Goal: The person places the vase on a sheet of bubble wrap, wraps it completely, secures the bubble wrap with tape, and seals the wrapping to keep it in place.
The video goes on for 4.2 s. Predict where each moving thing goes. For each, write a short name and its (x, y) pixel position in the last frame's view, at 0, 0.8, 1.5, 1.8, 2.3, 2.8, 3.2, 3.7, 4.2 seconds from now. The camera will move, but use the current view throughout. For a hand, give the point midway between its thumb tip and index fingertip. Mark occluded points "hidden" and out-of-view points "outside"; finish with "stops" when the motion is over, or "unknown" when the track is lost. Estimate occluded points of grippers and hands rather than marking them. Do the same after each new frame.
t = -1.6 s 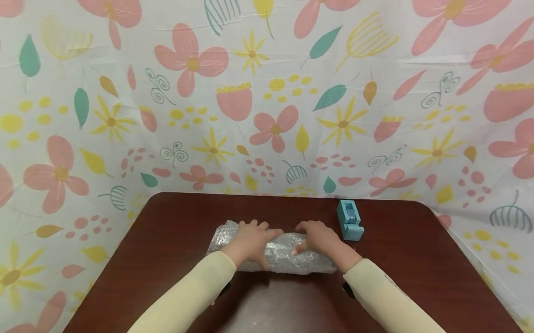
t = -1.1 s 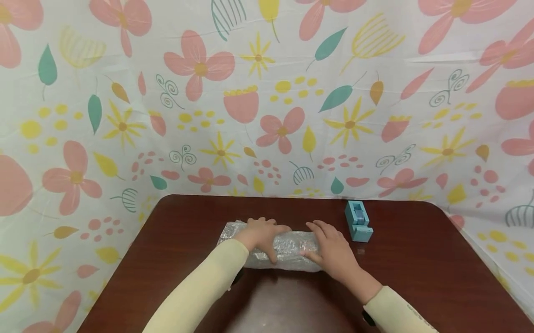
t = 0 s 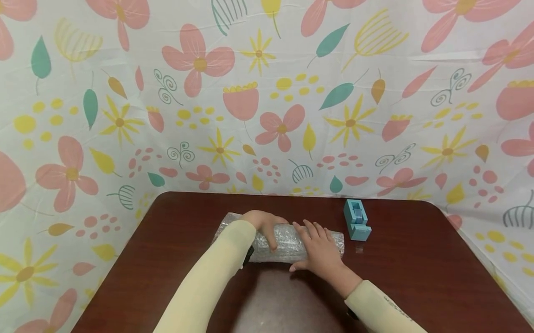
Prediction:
left hand: (291, 238) (293, 237) (290, 234) (285, 240) (281, 240) (281, 238) (280, 239) (279, 245) (277, 242)

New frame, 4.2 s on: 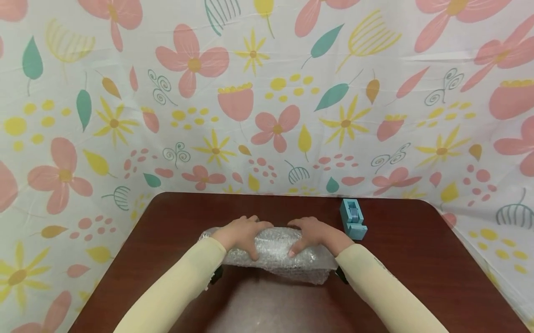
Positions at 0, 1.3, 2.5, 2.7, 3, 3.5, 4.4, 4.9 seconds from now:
vase wrapped in bubble wrap: (270, 250) (273, 241) (274, 236) (275, 235) (277, 236) (280, 234) (281, 231) (280, 229)
left hand: (273, 242) (274, 232) (279, 235) (278, 234) (280, 233) (280, 230) (283, 226) (281, 223)
right hand: (296, 240) (301, 245) (302, 239) (307, 237) (319, 229) (323, 231) (319, 228) (316, 228)

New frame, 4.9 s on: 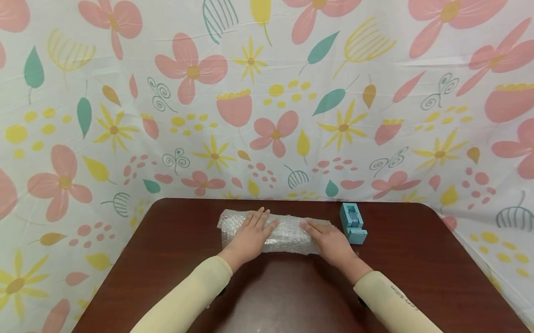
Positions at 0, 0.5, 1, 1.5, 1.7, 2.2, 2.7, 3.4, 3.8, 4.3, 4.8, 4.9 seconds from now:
vase wrapped in bubble wrap: (279, 233) (278, 233) (279, 231) (278, 236) (279, 241) (280, 248) (278, 246) (279, 248) (279, 250) (288, 257) stops
left hand: (281, 228) (281, 240) (275, 233) (273, 238) (274, 242) (279, 254) (283, 252) (290, 257) (294, 261) (312, 273) (302, 272) (311, 277)
right hand: (315, 232) (314, 233) (311, 237) (311, 240) (311, 242) (313, 242) (302, 233) (297, 233) (296, 231) (293, 225) stops

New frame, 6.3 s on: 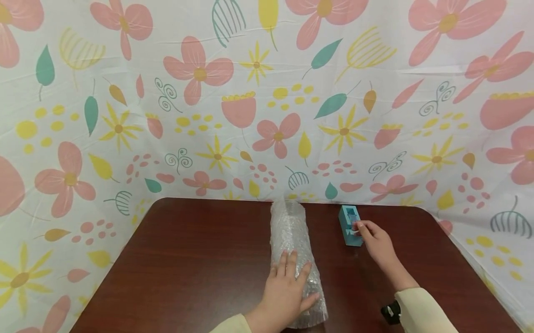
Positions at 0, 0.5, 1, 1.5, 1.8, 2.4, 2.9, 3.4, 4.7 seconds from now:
piece of clear tape: (355, 225) (361, 230) (362, 237) (359, 241) (356, 242) (356, 239) (356, 239) (353, 242) (320, 233)
right hand: (364, 224) (375, 231) (376, 238) (374, 240) (369, 239) (365, 238) (365, 238) (361, 242) (330, 235)

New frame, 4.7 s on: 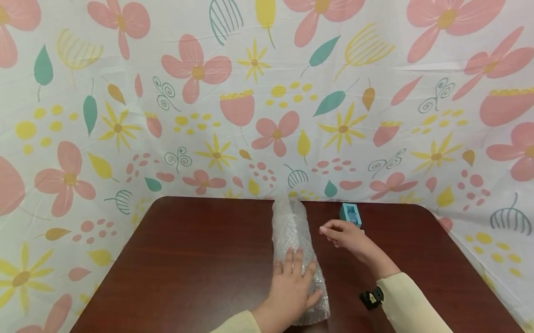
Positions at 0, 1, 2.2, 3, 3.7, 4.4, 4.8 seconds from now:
piece of clear tape: (320, 231) (292, 225) (294, 228) (299, 230) (299, 232) stops
right hand: (329, 232) (300, 226) (308, 231) (313, 233) stops

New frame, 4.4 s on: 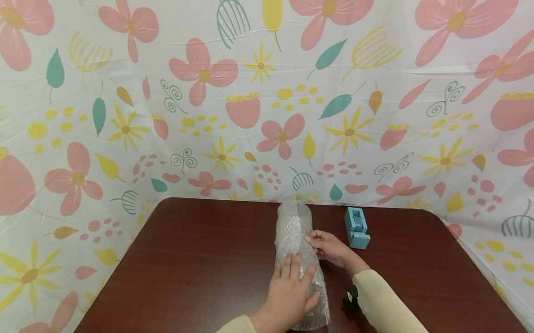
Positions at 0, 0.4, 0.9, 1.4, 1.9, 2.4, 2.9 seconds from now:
vase wrapped in bubble wrap: (298, 260) (298, 260) (297, 260) (294, 260) (293, 260) (291, 252) (290, 245)
left hand: (325, 278) (325, 278) (322, 278) (319, 280) (294, 259) (286, 253) (286, 246)
right hand: (316, 240) (316, 240) (319, 247) (320, 251) (314, 267) (312, 258) (311, 251)

